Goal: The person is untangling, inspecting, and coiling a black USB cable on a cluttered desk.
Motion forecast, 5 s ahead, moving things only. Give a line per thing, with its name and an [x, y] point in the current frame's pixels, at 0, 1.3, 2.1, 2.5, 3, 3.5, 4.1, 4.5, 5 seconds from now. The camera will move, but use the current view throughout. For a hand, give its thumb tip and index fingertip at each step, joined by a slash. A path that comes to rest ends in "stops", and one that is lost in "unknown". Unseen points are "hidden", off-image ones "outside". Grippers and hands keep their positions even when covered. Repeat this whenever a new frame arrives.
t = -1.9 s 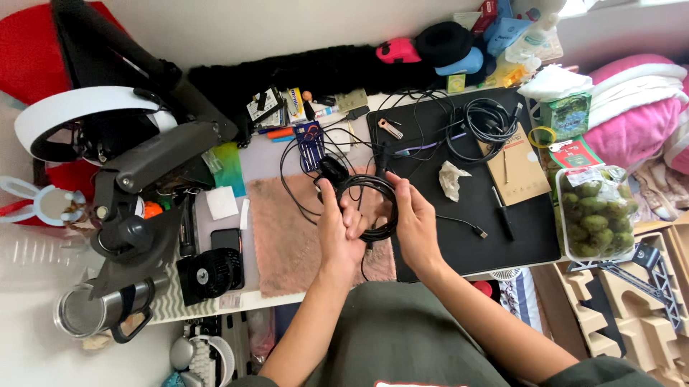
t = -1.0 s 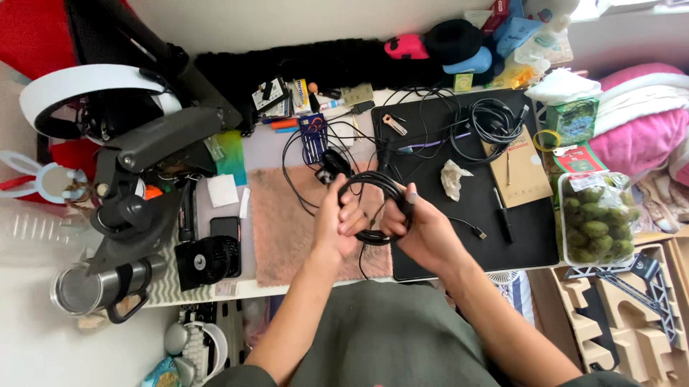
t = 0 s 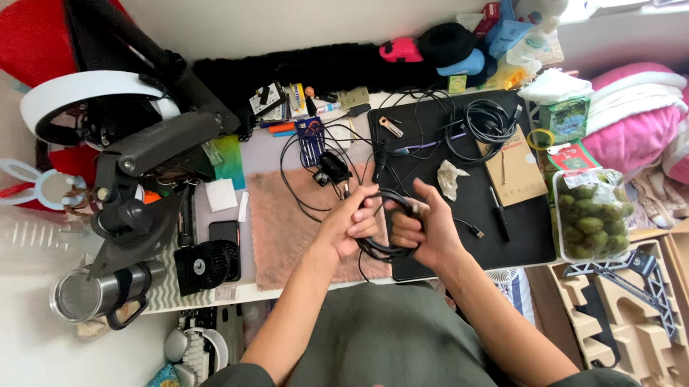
coiled black cable: [386, 226] [352, 194] [353, 214] [427, 204] [491, 120] stops
black stick-shaped device: [380, 160] [380, 160] [380, 160] [380, 160] [380, 160] [380, 160] [377, 159] [378, 163] [370, 183]
left hand: [377, 183]/[373, 203] [315, 182]/[338, 206] [324, 196]/[339, 225] [386, 211]/[388, 225] [374, 235]/[372, 230] [387, 189]/[380, 180] [378, 174]/[369, 157] [379, 188]/[369, 166] [366, 206]/[361, 185]
right hand: [414, 186]/[387, 204] [379, 202]/[389, 185] [376, 218]/[383, 208] [439, 209]/[440, 212] [502, 128]/[517, 129] [418, 183]/[417, 182] [390, 175]/[393, 164] [379, 182]/[379, 177] [375, 197]/[372, 195]

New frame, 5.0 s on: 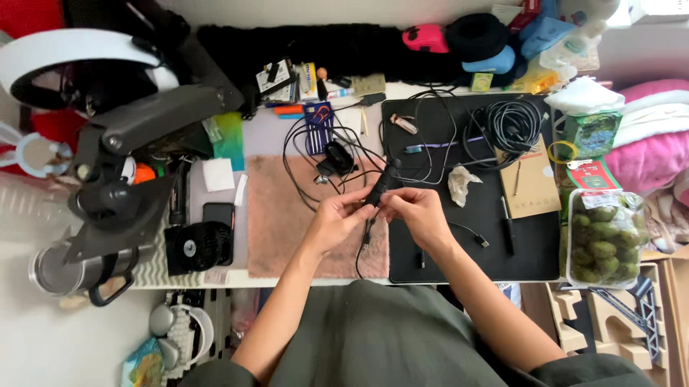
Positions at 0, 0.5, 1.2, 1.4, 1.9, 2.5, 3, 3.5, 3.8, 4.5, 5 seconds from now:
black stick-shaped device: [381, 185] [371, 196] [372, 212] [359, 212] [361, 222] [277, 219] [256, 156] [258, 145] [257, 154] stops
loose black USB cable: [420, 181] [417, 189] [405, 202] [405, 202] [397, 197] [403, 201] [402, 196] [402, 189] [407, 189] [414, 202] [417, 209]
tangled thin black cable with clip: [314, 186] [314, 186] [314, 186] [314, 186] [314, 186] [314, 186] [314, 186] [314, 186] [314, 186] [317, 195] [298, 195]
left hand: [373, 208]/[370, 184] [365, 217]/[363, 193] [379, 218]/[379, 203] [370, 211]/[369, 202] [369, 220]/[378, 213] [290, 223]/[277, 213] [267, 165]/[248, 153] [255, 149]/[247, 138] [316, 164]/[302, 138] [297, 154]/[312, 157] [280, 160]/[282, 161]
right hand: [383, 199]/[380, 196] [413, 214]/[398, 204] [383, 219]/[380, 215] [384, 220]/[383, 220] [384, 217]/[383, 219] [406, 226]/[416, 217] [407, 230]/[413, 206] [412, 221]/[415, 208] [424, 194]/[417, 186] [420, 242]/[422, 234] [452, 242]/[460, 250]

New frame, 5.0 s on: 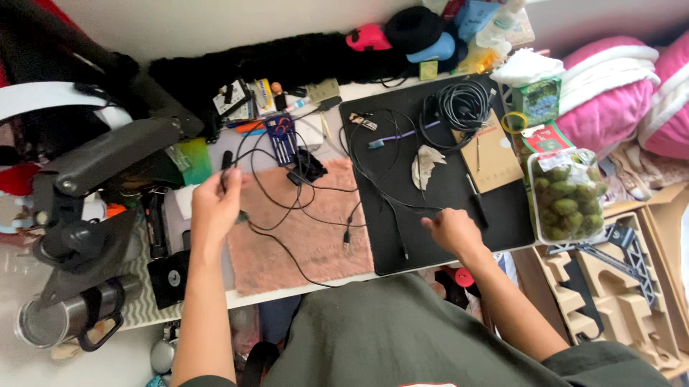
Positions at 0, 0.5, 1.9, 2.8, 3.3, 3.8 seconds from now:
loose black USB cable: [388, 198] [389, 200] [394, 210] [388, 207] [389, 221] [384, 224]
crumpled white tissue: [426, 166] [426, 166] [426, 166] [433, 224] [415, 262] [378, 265]
left hand: [240, 173]/[243, 173] [331, 213]/[328, 213] outside/[352, 383] [416, 218]/[408, 217] [423, 241]/[410, 238] [403, 297]/[407, 292]
right hand: [425, 224]/[436, 230] [441, 217]/[451, 207] [432, 158]/[438, 161] [430, 237]/[427, 247] [413, 259]/[409, 253] [394, 259]/[386, 256]

